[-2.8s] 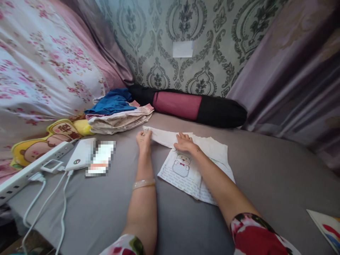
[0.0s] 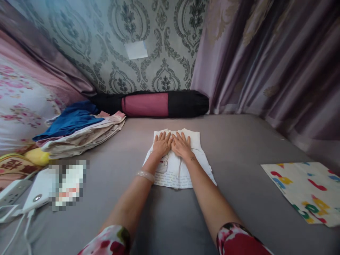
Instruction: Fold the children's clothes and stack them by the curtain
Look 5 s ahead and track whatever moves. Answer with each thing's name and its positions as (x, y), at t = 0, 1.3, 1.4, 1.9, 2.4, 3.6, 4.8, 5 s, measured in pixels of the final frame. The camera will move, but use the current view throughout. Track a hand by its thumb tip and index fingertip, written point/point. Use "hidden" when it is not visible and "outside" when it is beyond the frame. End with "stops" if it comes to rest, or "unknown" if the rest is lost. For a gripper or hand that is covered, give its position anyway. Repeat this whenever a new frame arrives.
white long-sleeved baby shirt: (177, 159) (176, 158) (176, 158) (175, 159) (175, 159) (176, 160) (176, 143) (176, 138)
left hand: (171, 140)/(170, 134) (169, 163)/(168, 152) (167, 165)/(167, 154) (152, 168)/(151, 156) (142, 174)/(138, 173) (144, 175)/(147, 166) (153, 140)/(157, 136) (155, 135)/(159, 131)
right hand: (174, 141)/(172, 134) (181, 162)/(181, 150) (182, 166)/(182, 154) (194, 180)/(190, 167) (218, 196)/(209, 182) (211, 180)/(206, 173) (200, 139)/(196, 134) (199, 134)/(195, 129)

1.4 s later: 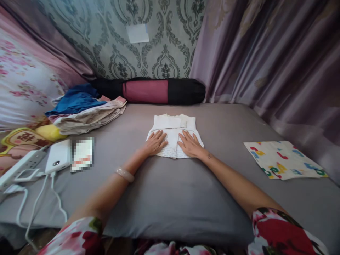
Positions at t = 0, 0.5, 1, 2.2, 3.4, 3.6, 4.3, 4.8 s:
white long-sleeved baby shirt: (174, 137) (174, 137) (174, 137) (175, 138) (175, 125) stops
left hand: (167, 143)/(166, 135) (154, 144)/(152, 136) (146, 149)/(142, 148) (148, 147)/(150, 142) (155, 121)/(158, 118) (156, 118)/(159, 115) (154, 119)/(153, 124) (157, 125)/(154, 128)
right hand: (179, 143)/(179, 135) (189, 153)/(186, 144) (208, 163)/(201, 155) (203, 152)/(200, 148) (196, 120)/(193, 117) (195, 117)/(192, 114) (197, 118)/(199, 122) (193, 128)/(195, 128)

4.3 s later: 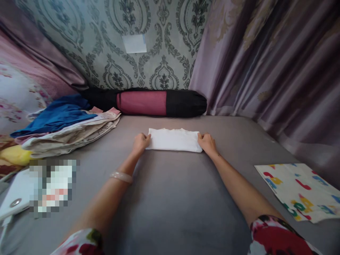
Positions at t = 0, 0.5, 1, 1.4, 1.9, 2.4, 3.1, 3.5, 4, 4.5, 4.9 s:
left hand: (150, 135)/(148, 140) (153, 142)/(149, 146) (172, 140)/(173, 137) (170, 138)/(170, 133) (162, 139)/(161, 133) (157, 140)/(155, 133) (164, 139)/(162, 133) (167, 137)/(165, 132) (170, 140)/(169, 133) (171, 139)/(172, 134) (163, 140)/(163, 136)
right hand: (199, 134)/(201, 137) (195, 145)/(196, 145) (174, 141)/(173, 135) (173, 140)/(173, 133) (183, 138)/(183, 132) (191, 140)/(194, 133) (183, 138)/(186, 132) (181, 136)/(183, 131) (178, 138)/(179, 132) (173, 137)/(173, 132) (174, 138)/(173, 133)

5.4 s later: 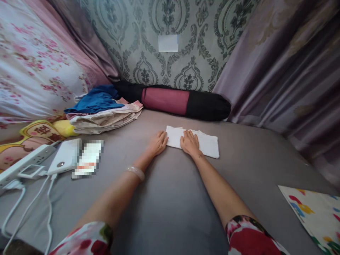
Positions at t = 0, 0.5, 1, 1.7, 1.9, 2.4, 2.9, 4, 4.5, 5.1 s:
left hand: (168, 138)/(167, 133) (166, 137)/(166, 135) (165, 137)/(164, 135) (161, 137)/(163, 131) (162, 137)/(164, 130) (168, 141)/(171, 134) (170, 142)/(172, 135) (171, 145)/(175, 139) stops
right hand: (182, 137)/(184, 131) (179, 134)/(181, 129) (175, 135)/(179, 129) (165, 133)/(167, 127) (165, 133)/(167, 127) (173, 135)/(174, 130) (177, 135)/(179, 128) (193, 138)/(195, 133) (193, 139)/(193, 134) (204, 142)/(206, 137)

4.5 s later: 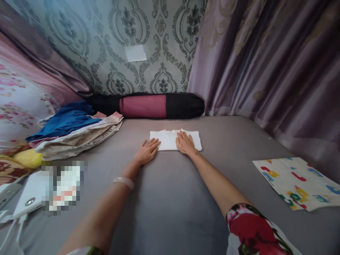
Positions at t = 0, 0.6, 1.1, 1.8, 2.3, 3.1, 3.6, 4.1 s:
white long-sleeved baby shirt: (175, 140) (175, 140) (175, 141) (175, 139) (176, 140) (174, 174) (174, 171) (174, 169)
left hand: (157, 148)/(161, 143) (158, 146)/(160, 142) (159, 134)/(161, 132) (158, 132)/(159, 130) (152, 133)/(153, 132) (143, 181)/(157, 172) (170, 158)/(171, 150) (172, 161)/(170, 152)
right hand: (177, 138)/(177, 133) (187, 139)/(189, 133) (191, 135)/(189, 133) (192, 133)/(191, 132) (200, 134)/(194, 132) (208, 176)/(196, 172) (176, 159)/(175, 149) (174, 161)/(173, 151)

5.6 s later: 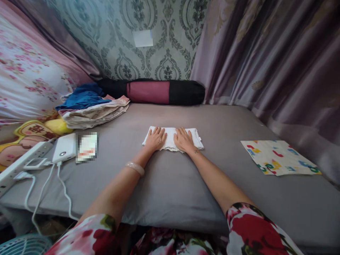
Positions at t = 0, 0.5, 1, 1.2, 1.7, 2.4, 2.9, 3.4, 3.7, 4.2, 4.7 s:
left hand: (166, 135)/(165, 130) (165, 134)/(164, 130) (163, 135)/(161, 130) (161, 135)/(161, 130) (156, 136)/(156, 130) (155, 137)/(157, 132) (154, 137)/(152, 129) (153, 135)/(151, 128) (146, 132)/(147, 127) (144, 131)/(144, 127) (144, 130)/(145, 127)
right hand: (175, 135)/(175, 130) (178, 134)/(179, 128) (180, 135)/(181, 130) (181, 135)/(182, 130) (187, 135)/(189, 130) (178, 135)/(179, 130) (168, 133)/(170, 127) (166, 134)/(168, 128) (157, 134)/(158, 128) (154, 134)/(157, 128) (148, 134)/(150, 128)

